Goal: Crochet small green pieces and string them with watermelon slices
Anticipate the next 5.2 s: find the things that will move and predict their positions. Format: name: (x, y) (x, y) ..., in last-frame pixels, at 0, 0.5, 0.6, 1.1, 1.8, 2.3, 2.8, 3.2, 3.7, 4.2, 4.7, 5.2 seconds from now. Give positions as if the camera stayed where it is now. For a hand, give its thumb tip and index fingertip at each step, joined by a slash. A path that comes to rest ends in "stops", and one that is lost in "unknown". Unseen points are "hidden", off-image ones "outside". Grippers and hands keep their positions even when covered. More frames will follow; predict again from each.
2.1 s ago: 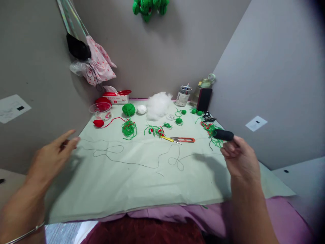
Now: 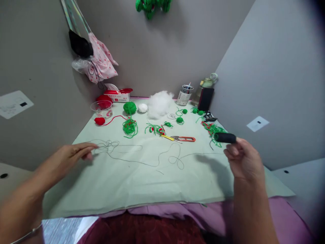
black thread spool: (225, 138) (176, 147) (171, 150) (198, 143) (189, 142) (148, 136) (142, 121) (150, 122) (142, 123) (98, 133) stops
orange thread snips: (183, 139) (183, 139) (183, 139) (183, 139) (183, 139) (183, 139) (192, 128) (174, 133) (168, 133) (192, 130) (192, 134) (192, 134)
loose length of black thread: (109, 148) (101, 147) (102, 148) (109, 147) (117, 152) (121, 154) (121, 154) (121, 154) (121, 154) (121, 154) (113, 149) (124, 148)
left hand: (93, 150)/(96, 155) (166, 164)/(163, 133) (179, 170)/(179, 147) (139, 161)/(139, 170) (123, 141)/(123, 131) (151, 138)/(150, 132) (143, 121)/(145, 120) (150, 123)/(152, 121) (144, 123)/(145, 122) (129, 126)/(126, 127) (156, 145)/(154, 149) (150, 126)/(150, 128)
right hand: (234, 139)/(239, 148) (189, 142)/(187, 147) (186, 144)/(182, 150) (207, 141)/(208, 149) (198, 136)/(198, 140) (178, 132)/(172, 130) (193, 132)/(188, 133) (167, 134)/(162, 135) (163, 135)/(162, 136) (189, 129)/(189, 127) (222, 131)/(217, 131) (238, 158)/(232, 158)

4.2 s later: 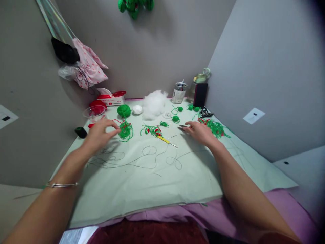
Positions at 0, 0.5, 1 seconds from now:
loose length of black thread: (109, 159) (101, 157) (105, 158)
left hand: (121, 131)/(119, 132) (151, 148)/(150, 151) (142, 129)/(142, 130)
right hand: (185, 128)/(185, 126) (216, 127)/(213, 127) (235, 153)/(230, 154)

